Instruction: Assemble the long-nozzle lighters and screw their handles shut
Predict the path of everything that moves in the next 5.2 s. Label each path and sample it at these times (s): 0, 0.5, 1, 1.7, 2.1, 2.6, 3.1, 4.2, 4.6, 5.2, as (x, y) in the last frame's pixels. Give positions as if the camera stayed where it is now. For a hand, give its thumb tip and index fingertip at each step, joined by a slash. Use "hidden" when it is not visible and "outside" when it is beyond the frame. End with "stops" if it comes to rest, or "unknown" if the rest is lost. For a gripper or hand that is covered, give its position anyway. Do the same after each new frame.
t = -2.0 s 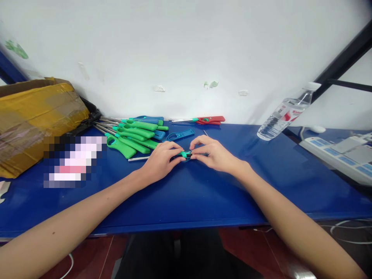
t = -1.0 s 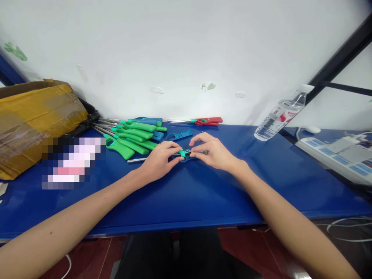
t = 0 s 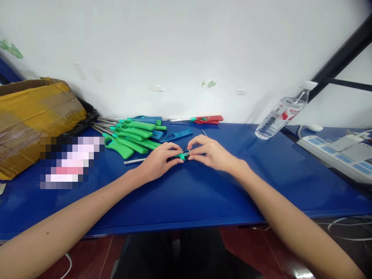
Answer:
left hand: (183, 160)/(187, 157) (183, 158)/(185, 153) (184, 158)/(186, 156) (184, 158)/(186, 156) (181, 155)/(185, 151) (180, 153)/(182, 152) (180, 154)/(183, 153) (182, 157)/(184, 156) (180, 160)/(183, 149) (180, 158)/(180, 154)
right hand: (190, 157)/(186, 160) (189, 155)/(187, 155) (189, 155)/(182, 154) (189, 156)/(185, 157) (189, 152)/(187, 153) (187, 152)/(184, 151) (189, 154)/(184, 154) (189, 154)/(183, 155) stops

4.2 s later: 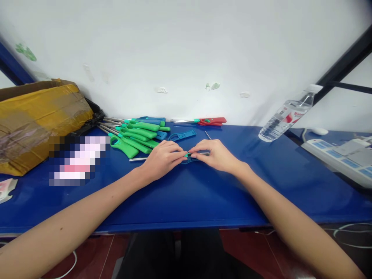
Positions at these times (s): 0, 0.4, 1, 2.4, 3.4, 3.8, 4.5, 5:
left hand: (186, 158)/(187, 157) (184, 161)/(187, 150) (184, 159)/(183, 155) (141, 127)/(123, 116) (183, 161)/(183, 155) (184, 162)/(184, 158) (184, 156)/(184, 155) (183, 154)/(183, 153)

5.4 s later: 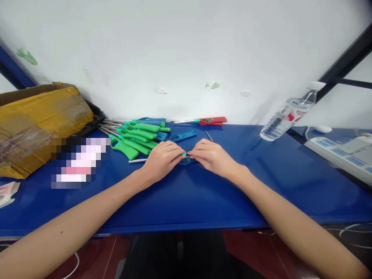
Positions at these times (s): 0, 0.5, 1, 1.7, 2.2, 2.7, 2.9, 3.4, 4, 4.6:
left hand: (185, 156)/(185, 154) (186, 157)/(185, 156) (187, 159)/(187, 159) (180, 164)/(179, 150) (175, 155)/(176, 156) (176, 155)/(179, 158) (177, 156)/(182, 158) (183, 166)/(184, 157) (185, 161)/(185, 159) (182, 159)/(185, 158)

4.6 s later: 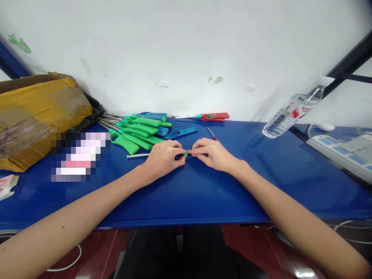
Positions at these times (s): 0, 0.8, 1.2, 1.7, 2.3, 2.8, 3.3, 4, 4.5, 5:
left hand: (183, 155)/(187, 154) (185, 161)/(187, 156) (185, 161)/(187, 157) (185, 161)/(188, 157) (184, 160)/(188, 158) (186, 161)/(188, 159) (183, 162)/(187, 159) (182, 163)/(187, 159) (185, 159)/(187, 159) (176, 150)/(184, 150)
right hand: (195, 154)/(188, 156) (202, 154)/(193, 156) (201, 153)/(195, 151) (200, 151)/(196, 153) (201, 152)/(191, 150) (202, 154)/(192, 155) (197, 160)/(191, 156) (198, 158)/(193, 155) (199, 154)/(192, 154) (204, 148)/(196, 149)

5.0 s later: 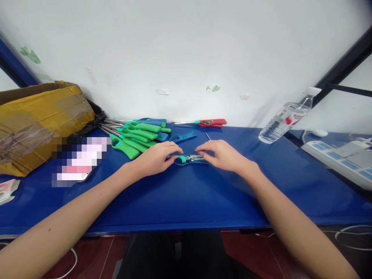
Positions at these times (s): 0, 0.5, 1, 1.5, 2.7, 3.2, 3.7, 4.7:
left hand: (176, 155)/(183, 155) (169, 158)/(171, 160) (162, 158)/(165, 160) (166, 157)/(166, 161) (168, 160)/(168, 164) (169, 161)/(168, 164) (169, 161)/(167, 164) (173, 159)/(171, 162)
right hand: (202, 153)/(194, 154) (203, 155)/(198, 159) (203, 155)/(198, 158) (203, 155)/(198, 159) (200, 165)/(197, 163) (201, 165)/(198, 162) (200, 165)/(198, 162) (201, 161)/(201, 160)

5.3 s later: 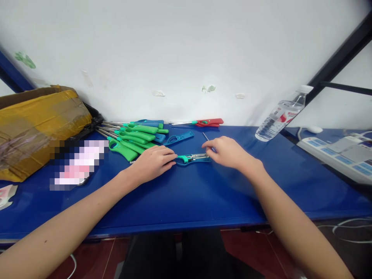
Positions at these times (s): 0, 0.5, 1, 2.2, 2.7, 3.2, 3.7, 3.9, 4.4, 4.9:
blue lighter handle cover half: (180, 137) (180, 137) (180, 137) (178, 139) (201, 129) (212, 134) (208, 138) (211, 134) (191, 150) (191, 156)
left hand: (175, 162)/(177, 158) (177, 165)/(177, 159) (176, 164)/(176, 158) (173, 161)/(173, 159) (175, 158)/(176, 153) (172, 158)/(176, 157) (173, 159)/(177, 154) (172, 158)/(175, 153) (173, 160)/(174, 145) (174, 157)/(177, 154)
right hand: (210, 150)/(202, 150) (212, 149)/(204, 149) (212, 150)/(203, 150) (181, 137)/(174, 130) (196, 122)/(194, 120) (209, 127)/(201, 124) (210, 122)/(197, 129) (213, 117)/(199, 127) (190, 158)/(181, 144) (189, 163)/(181, 153)

